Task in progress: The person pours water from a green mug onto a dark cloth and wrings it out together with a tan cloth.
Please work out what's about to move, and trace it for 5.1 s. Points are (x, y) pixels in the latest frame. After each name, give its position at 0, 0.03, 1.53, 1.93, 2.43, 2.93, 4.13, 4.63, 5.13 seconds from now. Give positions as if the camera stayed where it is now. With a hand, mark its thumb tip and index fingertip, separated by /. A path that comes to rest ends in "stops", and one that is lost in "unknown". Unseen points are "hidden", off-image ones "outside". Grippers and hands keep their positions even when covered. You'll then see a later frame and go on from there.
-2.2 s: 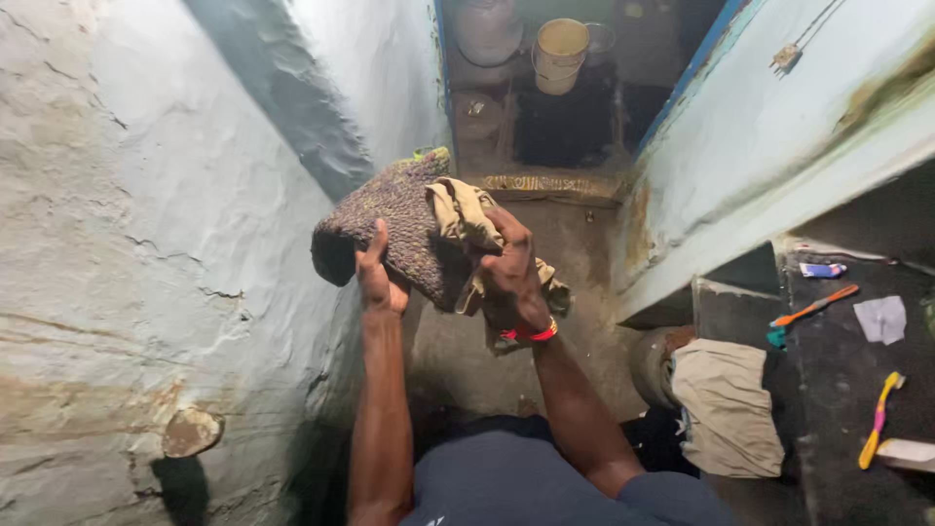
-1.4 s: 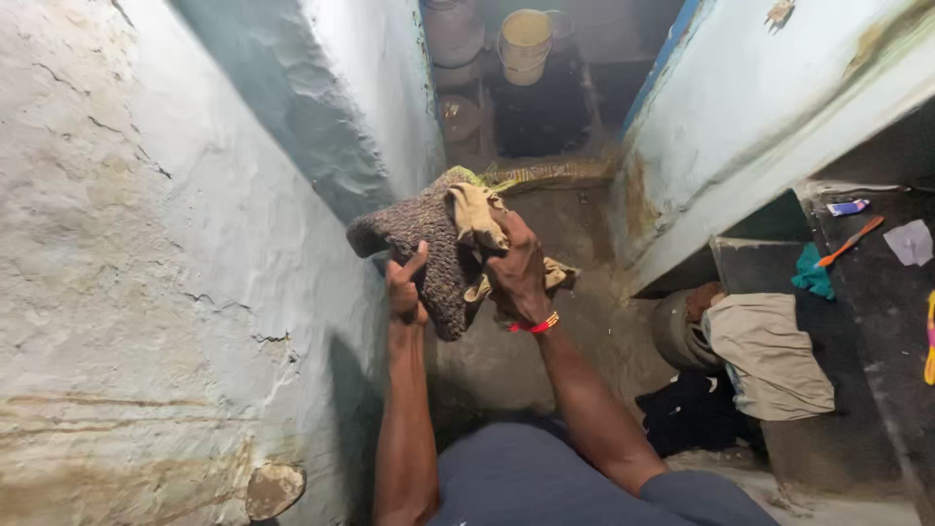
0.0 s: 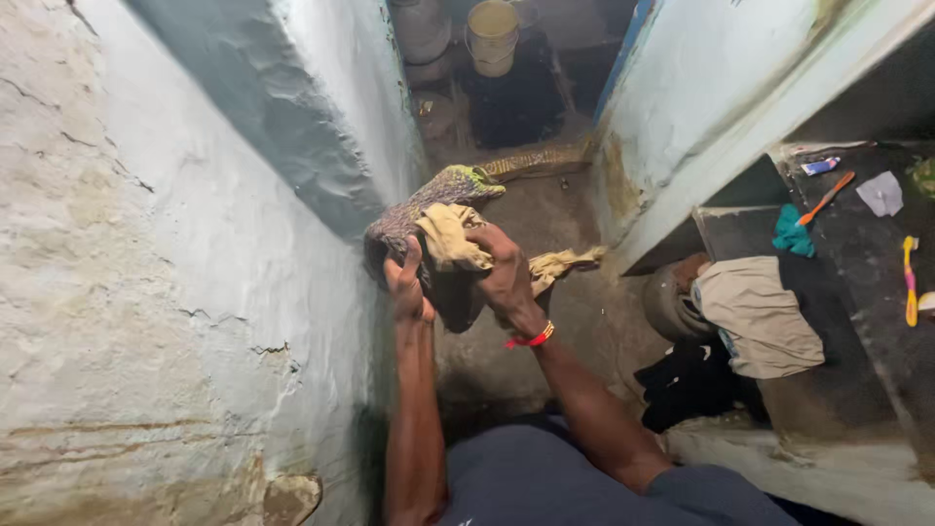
dark knitted cloth with green trim: (416, 226) (420, 231) (412, 233) (413, 242) (424, 243) (456, 220) (495, 249) (512, 196) (495, 202)
tan cloth: (456, 241) (462, 241) (467, 248) (501, 223) (487, 242) (459, 258) (517, 220) (534, 225) (531, 227)
left hand: (415, 237)/(415, 222) (413, 240)/(411, 224) (412, 239)/(408, 225) (403, 241)/(398, 221) (410, 243)/(406, 225) (441, 260)/(446, 236) (477, 225)/(485, 209) (473, 230)/(490, 215) (473, 248)/(483, 227)
right hand: (465, 265)/(468, 235) (474, 263)/(477, 234) (494, 267)/(479, 235) (510, 257)/(514, 218) (508, 264)/(502, 230) (474, 277)/(471, 237) (537, 258)/(537, 203) (546, 246)/(533, 203) (549, 247)/(525, 212)

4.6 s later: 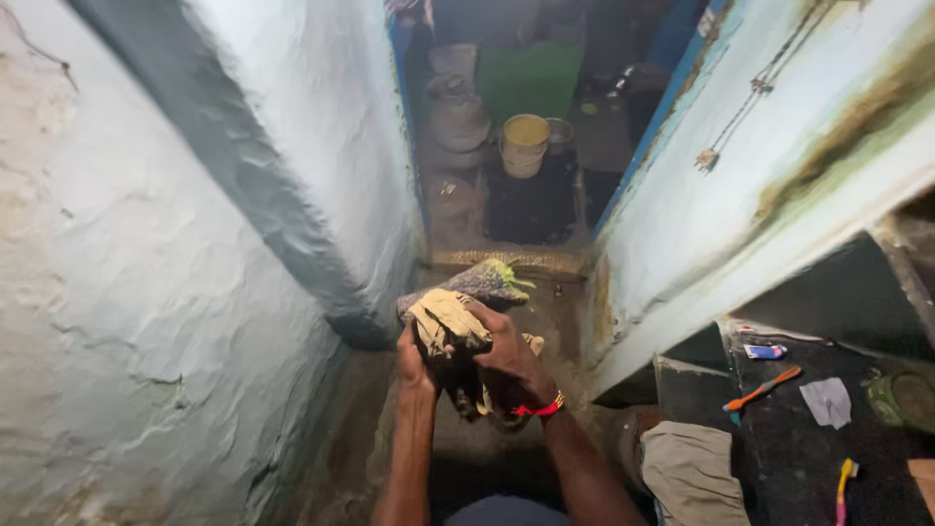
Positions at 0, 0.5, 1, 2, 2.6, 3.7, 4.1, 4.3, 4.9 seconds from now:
dark knitted cloth with green trim: (460, 288) (443, 289) (385, 286) (346, 298) (421, 293) (357, 307) (313, 363) (313, 317) (306, 311)
tan cloth: (450, 326) (440, 328) (416, 315) (397, 324) (344, 333) (420, 354) (310, 348) (336, 358) (294, 320)
left hand: (414, 311)/(436, 300) (409, 328)/(426, 310) (361, 302)/(393, 292) (329, 308)/(362, 304) (373, 356)/(391, 334) (308, 325)/(341, 309) (292, 318)/(343, 315) (298, 328)/(336, 317) (299, 313)/(337, 307)
right hand: (454, 350)/(456, 304) (449, 353)/(440, 312) (429, 336)/(422, 299) (399, 350)/(408, 321) (342, 361)/(378, 326) (401, 377)/(428, 347) (303, 381)/(304, 356) (335, 363)/(351, 343) (290, 340)/(325, 289)

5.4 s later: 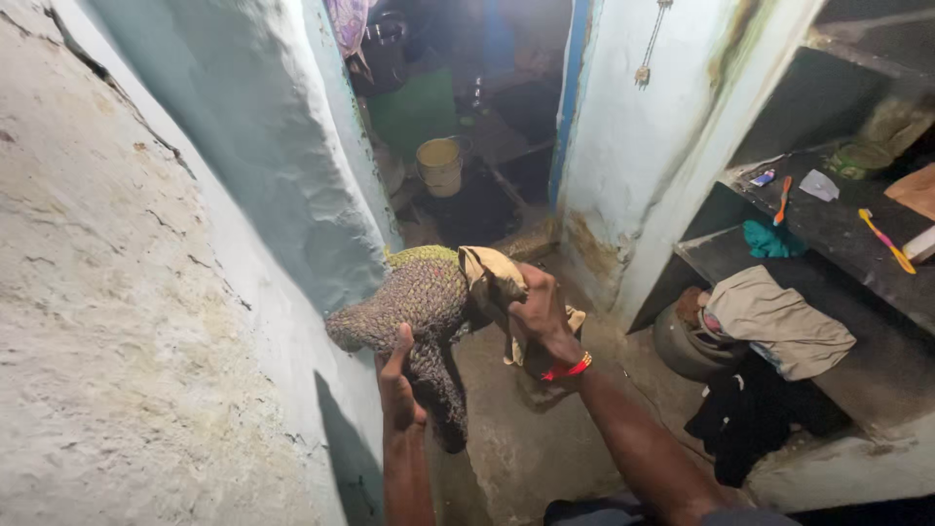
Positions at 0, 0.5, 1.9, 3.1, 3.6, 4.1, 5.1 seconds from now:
dark knitted cloth with green trim: (413, 310) (396, 304) (446, 306) (450, 324) (439, 329) (456, 330) (461, 346)
tan cloth: (495, 282) (465, 299) (518, 271) (500, 297) (486, 294) (515, 289) (513, 291)
left hand: (405, 328)/(407, 306) (416, 328)/(410, 306) (445, 332)/(434, 309) (464, 346)/(463, 337) (461, 346)/(461, 334) (464, 350)/(462, 343) (458, 361)/(454, 350)
right hand: (503, 293)/(500, 264) (467, 305)/(466, 283) (523, 267)/(519, 254) (510, 310)/(497, 272) (490, 298)/(488, 281) (519, 294)/(520, 258) (537, 302)/(514, 253)

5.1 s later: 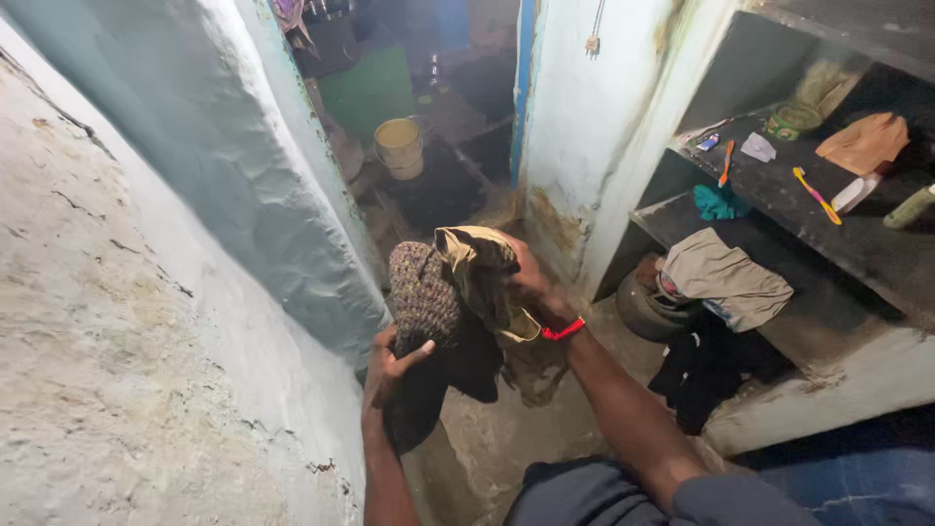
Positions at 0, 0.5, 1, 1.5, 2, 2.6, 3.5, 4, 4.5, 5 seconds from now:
dark knitted cloth with green trim: (434, 329) (427, 329) (430, 355) (442, 328) (435, 327) (413, 325) (426, 332) (421, 332) (422, 341) (414, 301)
tan cloth: (482, 270) (476, 275) (433, 296) (490, 273) (456, 275) (448, 277) (466, 278) (462, 276) (461, 282) (453, 276)
left hand: (431, 344)/(428, 333) (413, 318)/(414, 332) (413, 329)/(407, 330) (437, 314)/(422, 318) (425, 331)/(424, 322) (403, 326)/(402, 302) (401, 325)/(399, 305) (390, 345)/(399, 311) (396, 341)/(393, 308) (452, 320)/(363, 293)
right hand: (507, 279)/(481, 232) (489, 280)/(480, 232) (438, 311)/(432, 257) (484, 265)/(491, 249) (459, 276)/(450, 254) (454, 274)/(452, 260) (476, 280)/(477, 262) (478, 300)/(456, 246) (478, 300)/(462, 247) (446, 284)/(445, 240)

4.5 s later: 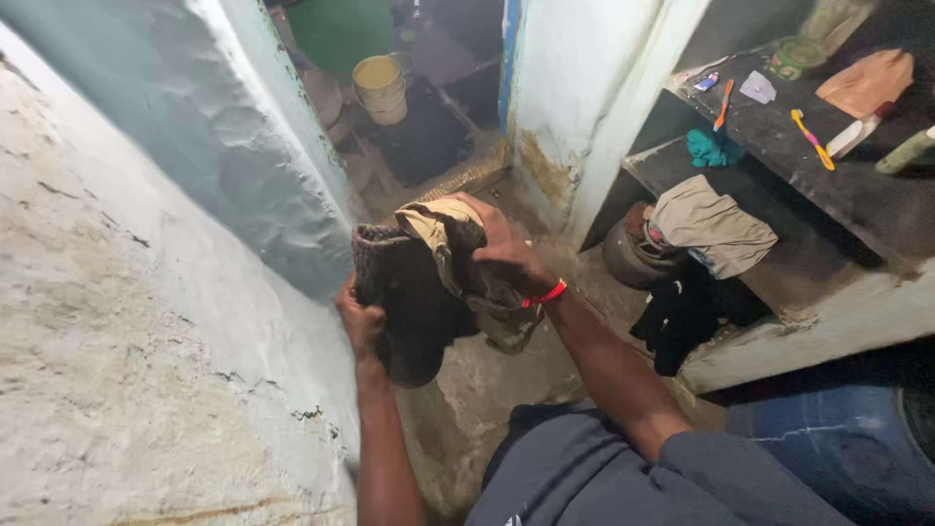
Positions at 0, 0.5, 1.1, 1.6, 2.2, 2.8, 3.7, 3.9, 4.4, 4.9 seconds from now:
dark knitted cloth with green trim: (409, 300) (400, 258) (419, 303) (428, 341) (403, 302) (391, 278) (387, 285) (387, 285) (383, 282) (376, 288)
tan cloth: (450, 238) (441, 231) (433, 233) (398, 250) (418, 236) (447, 229) (432, 229) (428, 253) (433, 228) (455, 292)
left hand: (382, 299)/(379, 265) (440, 278)/(347, 249) (425, 279)/(392, 254) (413, 277)/(374, 250) (384, 267)/(358, 248) (379, 264)/(344, 244) (371, 277)/(343, 251) (378, 280)/(345, 249) (369, 274)/(336, 245) (362, 276)/(327, 250)
right hand: (467, 258)/(452, 201) (433, 240)/(434, 194) (432, 243)/(454, 184) (411, 263)/(398, 209) (427, 244)/(415, 211) (463, 231)/(456, 204) (446, 235)/(434, 209) (434, 263)/(421, 238) (449, 233)/(442, 205) (438, 277)/(428, 253)

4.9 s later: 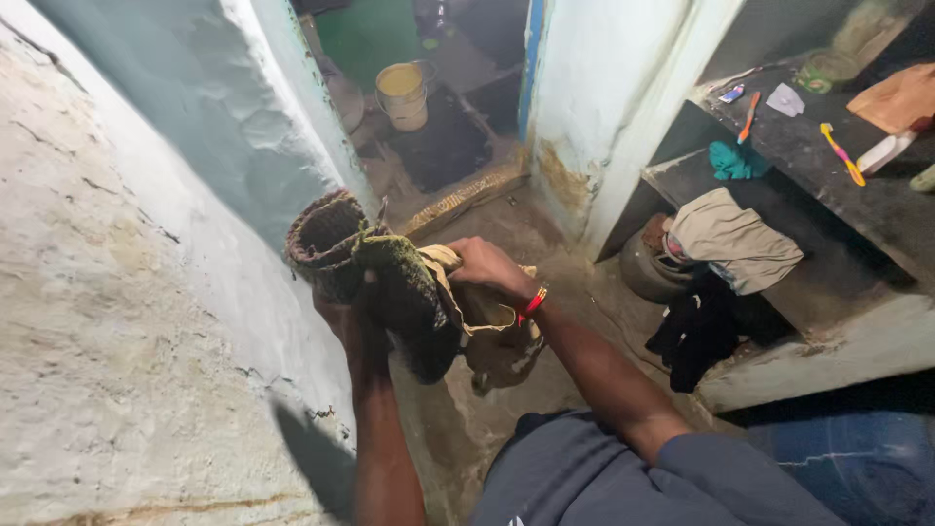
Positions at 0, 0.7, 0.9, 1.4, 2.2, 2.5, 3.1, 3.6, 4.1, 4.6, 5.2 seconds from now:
dark knitted cloth with green trim: (387, 285) (397, 276) (390, 274) (391, 276) (402, 286) (398, 285) (388, 284) (407, 283) (462, 332) (479, 343) (458, 328)
tan cloth: (465, 292) (455, 263) (459, 269) (462, 263) (466, 283) (465, 277) (465, 257) (452, 249) (449, 256) (452, 285) (453, 253)
left hand: (374, 273)/(341, 247) (391, 269)/(357, 243) (382, 268)/(346, 244) (378, 272)/(349, 247) (389, 286)/(376, 254) (382, 284)/(369, 253) (355, 268)/(333, 252) (386, 272)/(368, 274) (417, 276)/(401, 248) (449, 314)/(421, 244) (434, 292)/(417, 269)
right hand: (448, 277)/(439, 253) (458, 262)/(434, 225) (447, 267)/(432, 222) (453, 278)/(432, 224) (458, 299)/(425, 238) (455, 290)/(429, 240) (477, 259)/(450, 208) (434, 256)/(441, 208) (437, 266)/(443, 216) (462, 299)/(427, 257) (447, 264)/(443, 212)

